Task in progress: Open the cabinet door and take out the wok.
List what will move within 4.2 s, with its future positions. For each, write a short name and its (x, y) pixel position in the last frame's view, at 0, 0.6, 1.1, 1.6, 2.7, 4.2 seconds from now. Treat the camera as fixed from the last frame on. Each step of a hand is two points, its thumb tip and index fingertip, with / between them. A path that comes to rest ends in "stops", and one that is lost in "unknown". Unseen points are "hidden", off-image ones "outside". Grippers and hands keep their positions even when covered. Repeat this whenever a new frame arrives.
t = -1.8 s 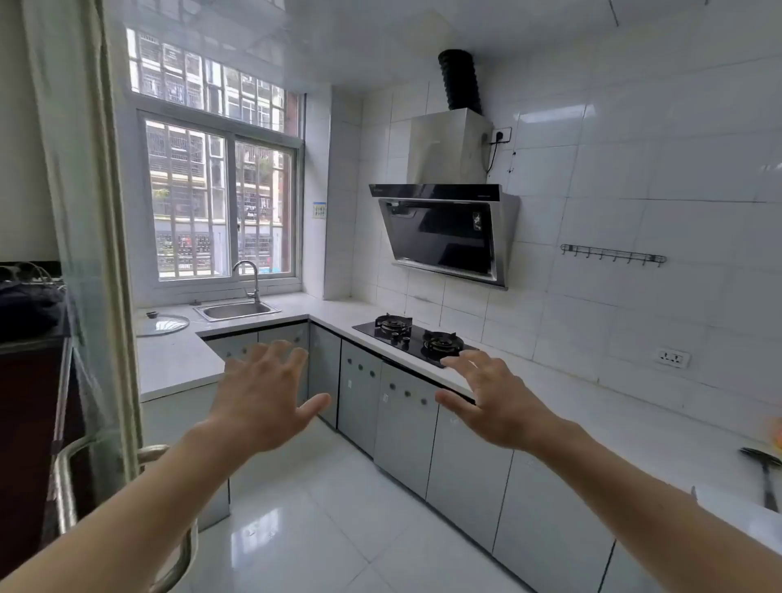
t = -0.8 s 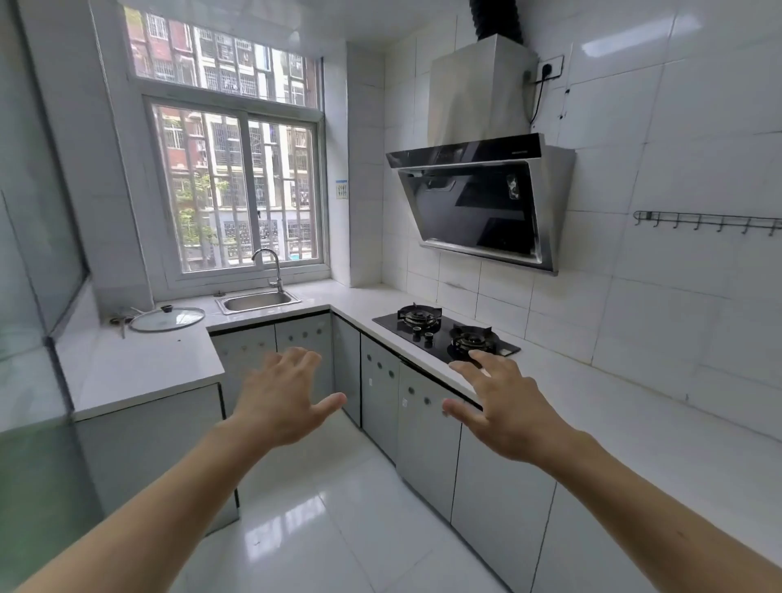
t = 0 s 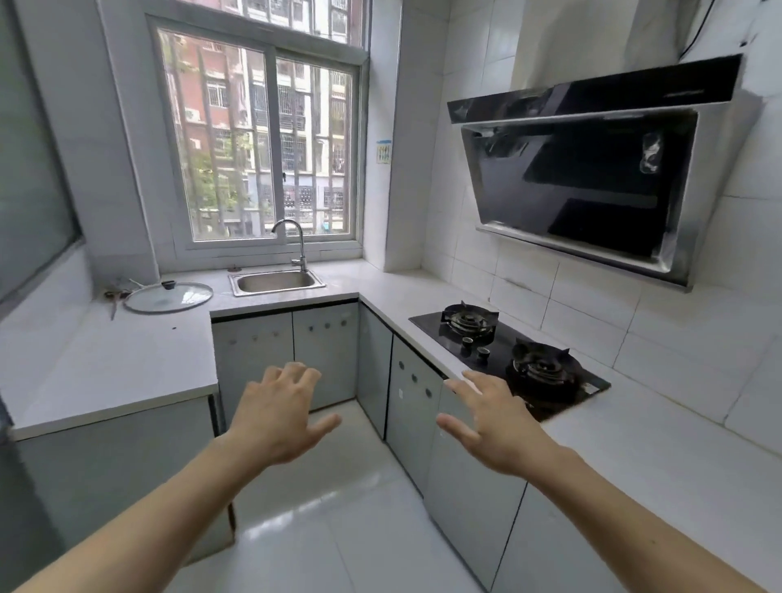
narrow grey cabinet door: (373, 367) (373, 367) (373, 367) (373, 367) (373, 367) (371, 344)
left hand: (343, 411)/(322, 370) (364, 324)/(349, 308) (337, 289)/(328, 280) (351, 280)/(343, 274) (369, 288)/(367, 287) (371, 314)/(377, 322)
right hand: (435, 411)/(445, 374) (418, 307)/(423, 301) (373, 270)/(384, 272) (375, 275)/(382, 274) (386, 294)/(394, 293) (387, 313)/(391, 309)

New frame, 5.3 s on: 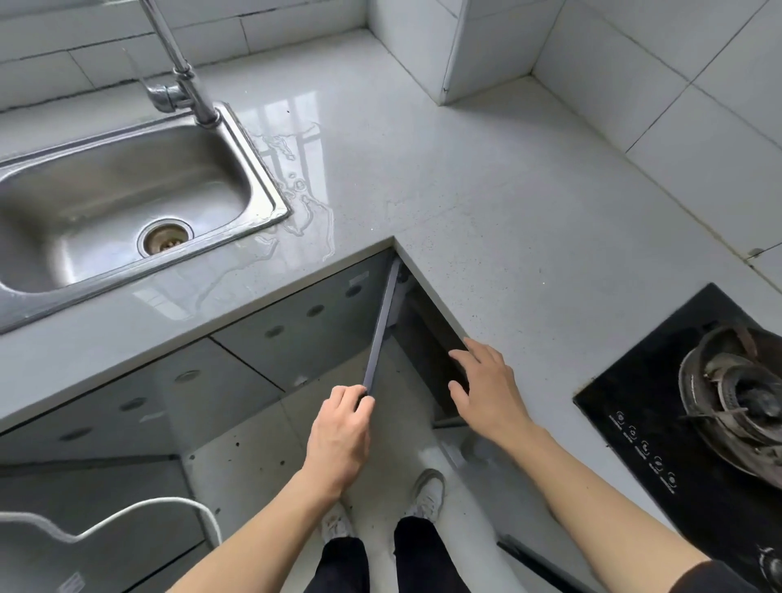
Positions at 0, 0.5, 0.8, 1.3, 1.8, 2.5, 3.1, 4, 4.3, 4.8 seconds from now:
narrow grey cabinet door: (380, 336) (354, 332) (341, 335) (320, 323) (344, 329) stops
left hand: (348, 424)/(363, 413) (294, 427)/(307, 398) (316, 408)/(308, 359) (299, 376)/(278, 332) (297, 373)/(278, 334) (356, 395)/(341, 362) (378, 394)/(376, 368) (438, 361)/(442, 339) (446, 363)/(452, 342) (434, 363)/(444, 345)
right hand: (453, 379)/(452, 347) (447, 372)/(450, 339) (437, 362)/(442, 327) (434, 372)/(446, 321) (430, 374)/(443, 328) (451, 445)/(460, 399) (434, 453)/(455, 416) (462, 376)/(484, 355) (475, 382)/(489, 352) (456, 404)/(472, 370)

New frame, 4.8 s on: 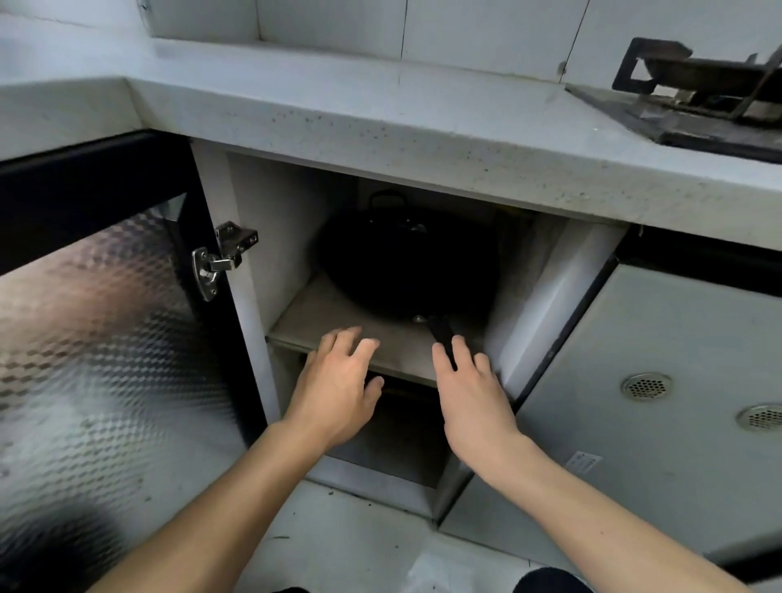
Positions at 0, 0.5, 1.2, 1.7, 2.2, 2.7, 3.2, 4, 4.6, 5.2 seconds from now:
black wok with long handle: (407, 263) (390, 296) (389, 306) (385, 323) (391, 325) (370, 322) hidden hidden hidden outside
left hand: (379, 376)/(373, 338) (353, 388)/(361, 349) (336, 378)/(342, 362) (341, 396)/(345, 386) (340, 412)/(342, 393) (269, 529)/(294, 480) unknown
right hand: (460, 411)/(441, 336) (512, 511)/(463, 407) (530, 476)/(483, 411) (548, 486)/(500, 433) (621, 500)/(538, 427) outside/(706, 452) unknown

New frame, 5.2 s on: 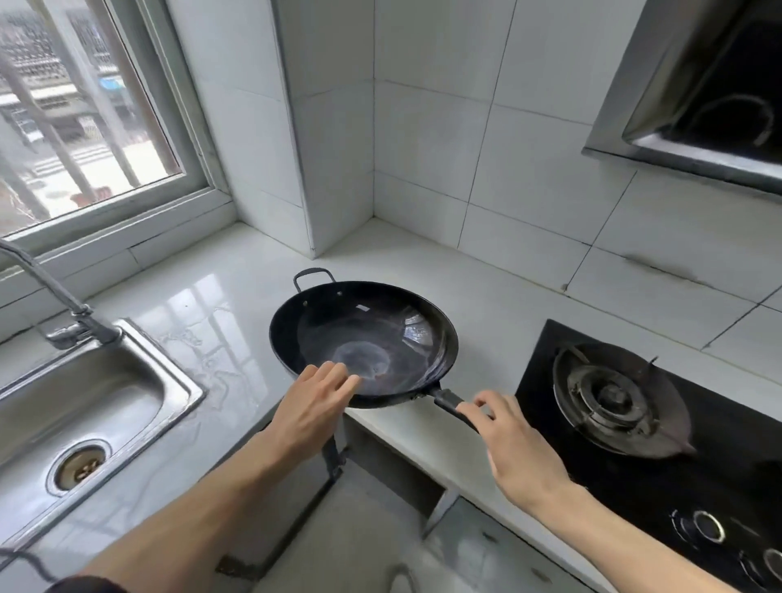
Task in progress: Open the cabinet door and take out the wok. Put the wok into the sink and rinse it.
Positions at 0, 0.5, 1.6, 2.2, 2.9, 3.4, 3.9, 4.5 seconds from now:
narrow grey cabinet door: (279, 507) (279, 507) (279, 507) (279, 507) (283, 471) (302, 475) (362, 483) (377, 471)
black wok with long handle: (363, 342) (381, 318) stops
left hand: (327, 406)/(347, 394) (355, 370)/(370, 359) (312, 437)/(321, 421) (236, 540)/(236, 496) (256, 530)/(249, 483) (283, 488)/(267, 493) (332, 464)/(352, 486) (350, 445)/(381, 464)
right hand: (505, 453)/(463, 410) (507, 414)/(472, 374) (429, 445)/(419, 413) (387, 477)/(394, 430) (385, 486)/(392, 432) (398, 488)/(397, 438) (429, 491)/(430, 449) (464, 493)/(432, 445)

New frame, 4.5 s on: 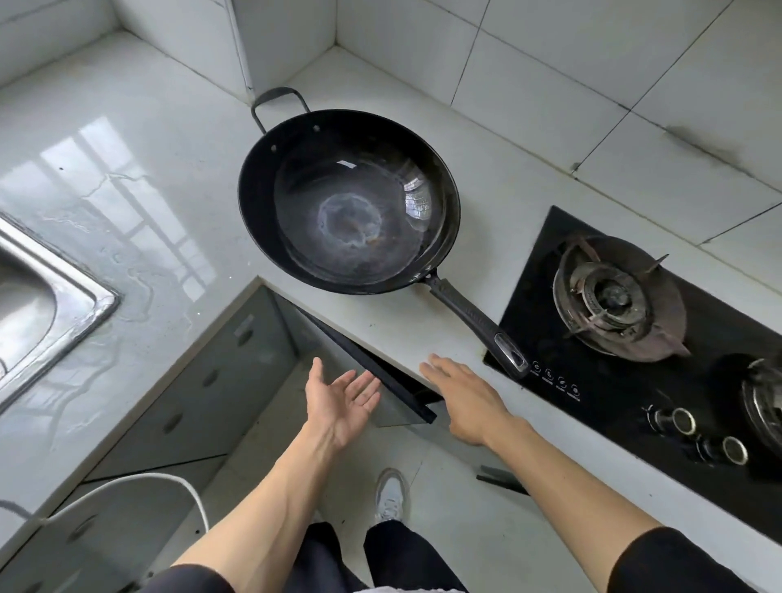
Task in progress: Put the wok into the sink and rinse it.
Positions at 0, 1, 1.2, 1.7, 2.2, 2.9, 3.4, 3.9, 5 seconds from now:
narrow grey cabinet door: (348, 367) (338, 352) (348, 364) stops
black wok with long handle: (349, 202) (349, 202) (349, 202) (349, 202) (349, 202) (348, 207) (353, 215) (353, 217) (219, 225)
left hand: (324, 358)/(360, 373) (346, 341)/(364, 356) (351, 342)/(357, 353) (346, 277)/(345, 276) (310, 157)/(300, 136) (249, 118)/(277, 107) (235, 151)/(272, 156) (233, 217)/(235, 202) (81, 278)/(75, 281)
right hand: (459, 407)/(423, 357) (440, 408)/(425, 355) (428, 401)/(424, 351) (443, 333)/(431, 283) (452, 281)/(452, 234) (444, 287)/(439, 232) (435, 299)/(433, 254) (437, 304)/(431, 257) (392, 254)/(353, 225)

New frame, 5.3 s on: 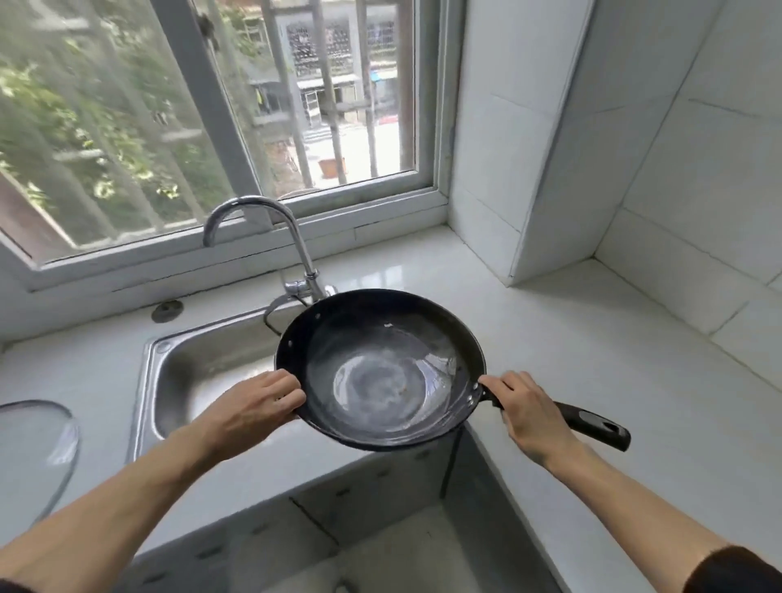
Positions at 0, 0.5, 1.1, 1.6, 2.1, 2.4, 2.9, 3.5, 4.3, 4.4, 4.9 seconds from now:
black wok with long handle: (380, 369) (261, 376) (217, 366) (223, 367) (222, 366) (223, 363) (224, 359) (224, 360) (240, 378) stops
left hand: (303, 404)/(293, 406) (168, 425)/(170, 432) (131, 414)/(129, 411) (135, 411)/(142, 410) (141, 410)/(141, 405) (150, 409)/(147, 397) (164, 371)/(163, 366) (160, 345)/(160, 344) (161, 381)/(157, 363) stops
right hand: (512, 413)/(482, 383) (398, 385)/(366, 365) (342, 377)/(312, 362) (339, 379)/(311, 362) (331, 375)/(308, 360) (322, 376)/(310, 363) (300, 341)/(288, 329) (281, 295)/(270, 274) (292, 294)/(277, 282) stops

